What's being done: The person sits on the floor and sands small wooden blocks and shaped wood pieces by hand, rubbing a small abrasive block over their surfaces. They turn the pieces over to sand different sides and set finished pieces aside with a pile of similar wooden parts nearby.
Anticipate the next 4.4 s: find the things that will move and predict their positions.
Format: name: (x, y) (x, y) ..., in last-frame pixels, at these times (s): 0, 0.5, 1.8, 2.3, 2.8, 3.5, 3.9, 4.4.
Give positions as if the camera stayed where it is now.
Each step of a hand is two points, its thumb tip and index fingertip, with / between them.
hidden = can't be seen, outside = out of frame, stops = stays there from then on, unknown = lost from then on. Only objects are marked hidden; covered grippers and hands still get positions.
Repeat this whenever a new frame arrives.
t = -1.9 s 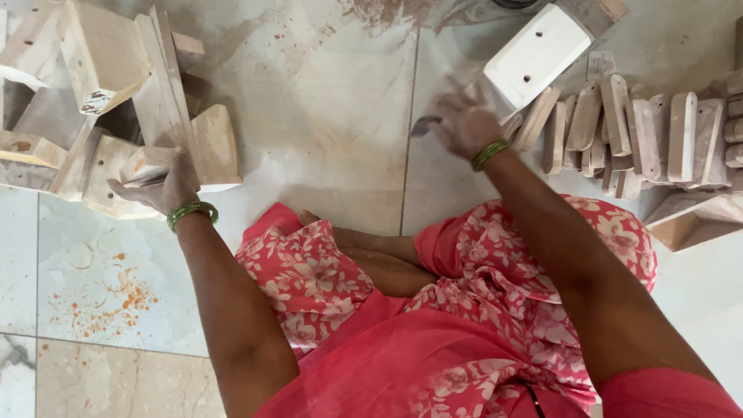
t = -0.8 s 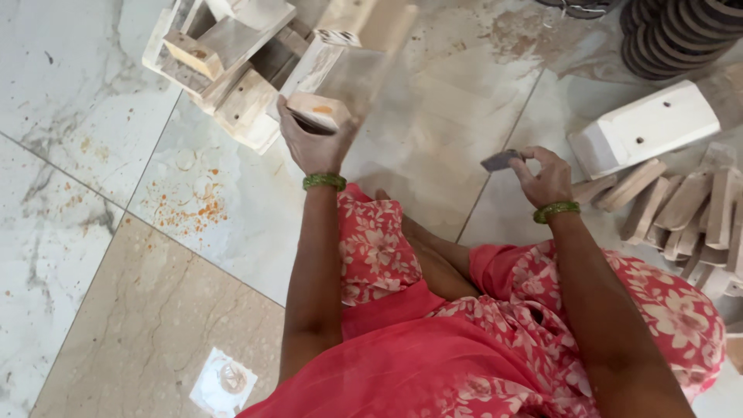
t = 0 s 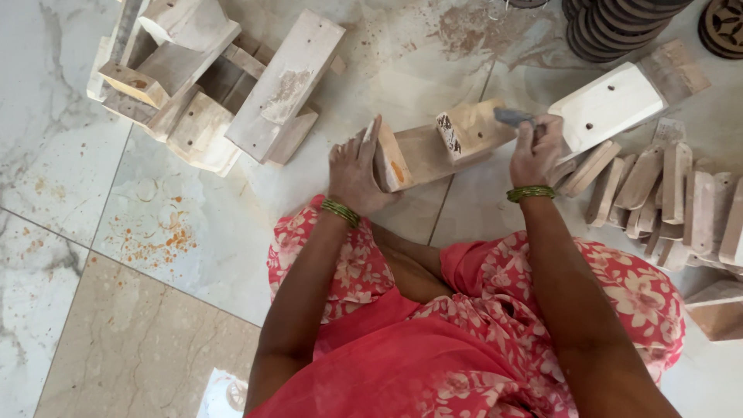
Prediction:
folded dark gray sandpaper: (513, 117) (498, 126) (469, 144) (461, 166) (457, 170) (468, 161) (468, 162) (467, 168)
left hand: (400, 198)/(374, 115) (447, 200)/(460, 95) (427, 94)/(427, 54) (422, 93)/(427, 52) (418, 91)/(429, 50) stops
right hand: (524, 124)/(532, 121) (498, 131)/(511, 122) (486, 161)/(467, 143) (470, 168)/(455, 158) (456, 171)/(455, 166) (461, 161)/(459, 153) (460, 161)/(461, 155) (458, 166)/(457, 160)

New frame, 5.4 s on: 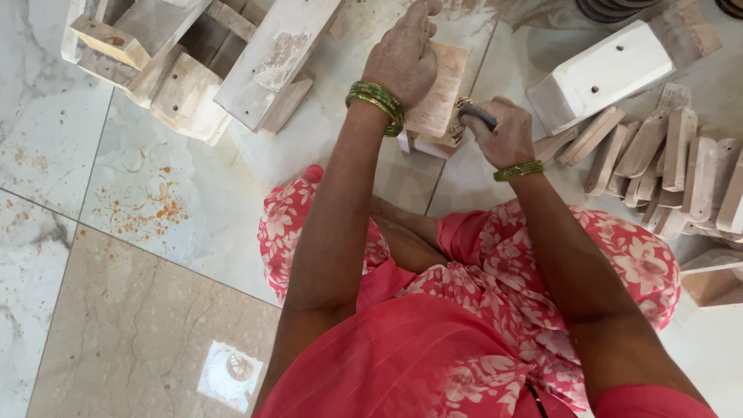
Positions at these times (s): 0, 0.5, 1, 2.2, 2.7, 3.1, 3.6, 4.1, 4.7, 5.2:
wooden bracket with dark-speckled block: (440, 99) (439, 98) (441, 98) (441, 98) (444, 95) (451, 101) (455, 105) (453, 103) stops
folded dark gray sandpaper: (476, 114) (470, 135) (480, 122) (478, 102) (469, 120) (476, 106) hidden hidden hidden hidden
left hand: (419, 49)/(433, 9) (422, 47)/(432, 9) (426, 45)/(432, 18) (422, 50)/(435, 6) (428, 47)/(439, 2) (439, 48)/(448, 2) (445, 54)/(450, 7) (440, 55)/(449, 4) (437, 51)/(447, 4) (435, 47)/(446, 6)
right hand: (467, 121)/(467, 114) (459, 138)/(462, 130) (467, 127)/(473, 124) (468, 103)/(469, 94) (458, 123)/(467, 118) (476, 92)/(484, 92) (476, 99)/(486, 94) (467, 100)/(475, 81) (463, 127)/(468, 117) (435, 124)/(437, 98)

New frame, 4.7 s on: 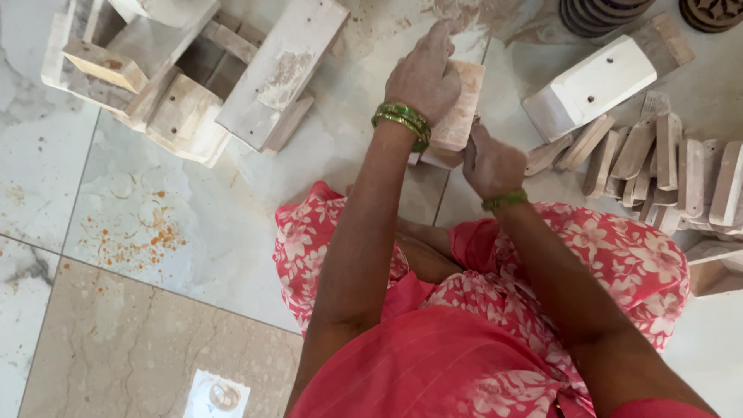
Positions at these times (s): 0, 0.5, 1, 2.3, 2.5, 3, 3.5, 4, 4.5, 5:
wooden bracket with dark-speckled block: (457, 115) (456, 113) (456, 110) (443, 128) (448, 107) (445, 109) (444, 110) (442, 109) (445, 108) (442, 115)
folded dark gray sandpaper: hidden hidden hidden (464, 109) (506, 30) (487, 41) (464, 61) (464, 54) (476, 50) (452, 84)
left hand: (443, 68)/(452, 23) (441, 64)/(450, 26) (441, 67)/(451, 29) (438, 28)/(441, 24) (436, 31)/(439, 27) (435, 38)/(437, 32) (435, 35)/(440, 27) (432, 34)/(437, 29) (435, 34)/(438, 33) (393, 47)/(408, 22)
right hand: (465, 139)/(469, 129) (436, 137)/(437, 112) (427, 138)/(425, 109) (447, 109)/(447, 105) (475, 25)/(476, 28) (474, 20)/(485, 14) (471, 33)/(481, 32) (476, 34)/(483, 35) (482, 31)/(485, 30) (458, 102)/(458, 75)

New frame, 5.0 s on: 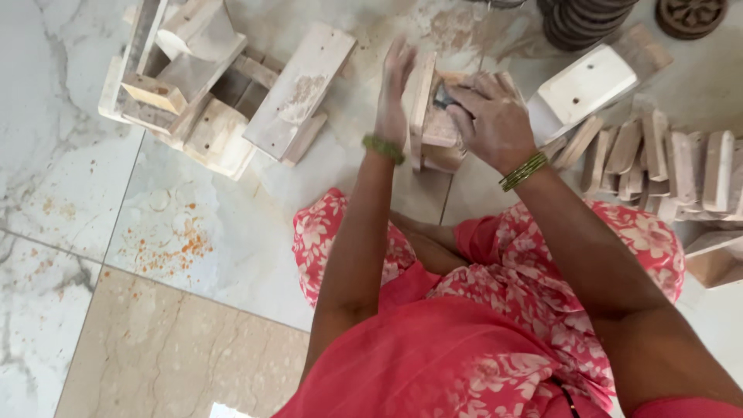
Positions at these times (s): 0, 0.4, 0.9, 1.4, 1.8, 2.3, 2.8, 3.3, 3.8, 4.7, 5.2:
folded dark gray sandpaper: (445, 94) (448, 87) (448, 96) (456, 83) (468, 104) (481, 110) (494, 107) (443, 86) (444, 83) (449, 116) (445, 85)
left hand: (394, 68)/(406, 48) (442, 161)/(403, 111) (434, 176)/(392, 127) (382, 200)/(340, 167) (411, 191)/(369, 151) (426, 198)/(379, 154) (420, 211)/(386, 166) (450, 163)/(403, 76) (459, 170)/(415, 88) stops
right hand: (451, 109)/(449, 86) (454, 102)/(451, 71) (449, 123)/(455, 93) (454, 115)/(457, 86) (462, 130)/(460, 92) (475, 132)/(471, 93) (510, 116)/(504, 103) (443, 87)/(450, 77) (445, 85)/(454, 85) (450, 122)/(454, 116) (447, 84)/(452, 79)

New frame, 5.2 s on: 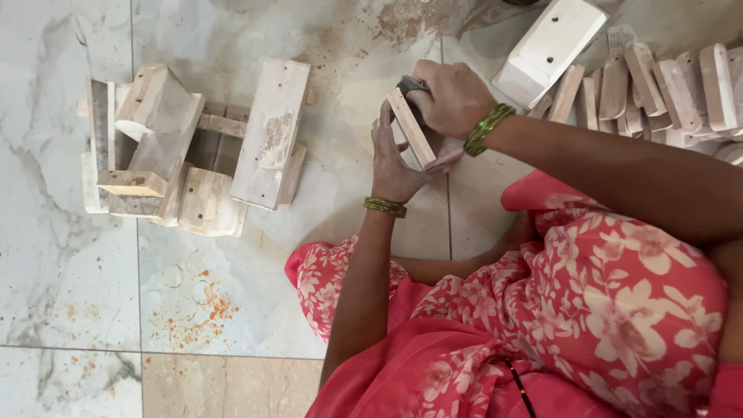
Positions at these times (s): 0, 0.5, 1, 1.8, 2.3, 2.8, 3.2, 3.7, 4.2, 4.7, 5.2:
wooden bracket with dark-speckled block: (418, 132) (423, 131) (426, 129) (428, 126) (430, 126) (446, 148) (435, 126) (442, 119) (440, 123) stops
folded dark gray sandpaper: (411, 88) (424, 104) (433, 99) hidden hidden (458, 116) (470, 166) (433, 53) hidden hidden hidden
left hand: (454, 166)/(384, 99) (455, 166)/(388, 98) (452, 168)/(387, 97) (451, 168)/(389, 97) (454, 168)/(392, 96) (459, 182)/(409, 111) (457, 168)/(403, 96) (461, 160)/(402, 83) (458, 164)/(401, 84) (454, 169)/(396, 96) (466, 162)/(393, 110)
right hand: (413, 88)/(416, 80) (451, 112)/(426, 100) (456, 109)/(437, 102) (455, 89)/(443, 77) (442, 75)/(443, 66) (489, 120)/(458, 111) (489, 155)/(464, 154) (464, 58)/(426, 46) (471, 45)/(435, 25) (483, 177)/(454, 168) (551, 207)/(517, 192)

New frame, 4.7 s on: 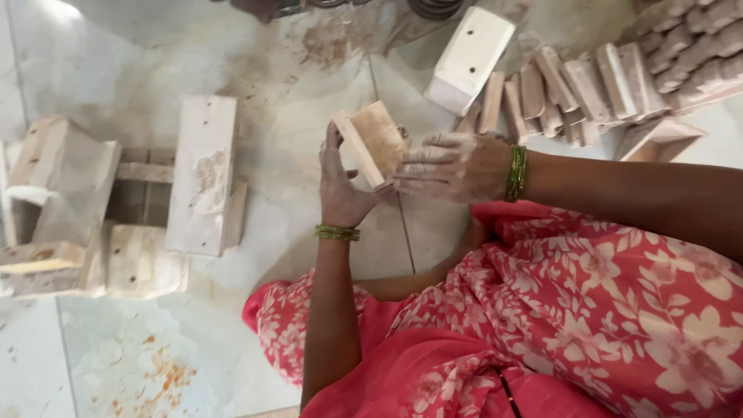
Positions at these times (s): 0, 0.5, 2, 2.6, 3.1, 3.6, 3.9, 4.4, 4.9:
wooden bracket with dark-speckled block: (371, 144) (375, 143) (370, 185) (363, 206) (359, 212) (364, 207) (366, 207) stops
folded dark gray sandpaper: hidden hidden (409, 157) (412, 157) (407, 169) (410, 163) (405, 177) (410, 173) (412, 171)
left hand: (401, 184)/(330, 118) (411, 175)/(329, 133) (335, 155)/(338, 150) (356, 169)/(349, 148) (350, 174)/(345, 152) (360, 173)/(348, 145) (357, 171)/(348, 145) (355, 175)/(347, 150) (355, 178)/(347, 153)
right hand: (430, 189)/(400, 183) (499, 208)/(465, 198) (405, 168)/(406, 146) (404, 163)/(404, 161) (398, 181)/(400, 173) (404, 175)/(411, 167) (395, 180)/(402, 149) (406, 182)/(407, 160) (408, 185)/(410, 162)

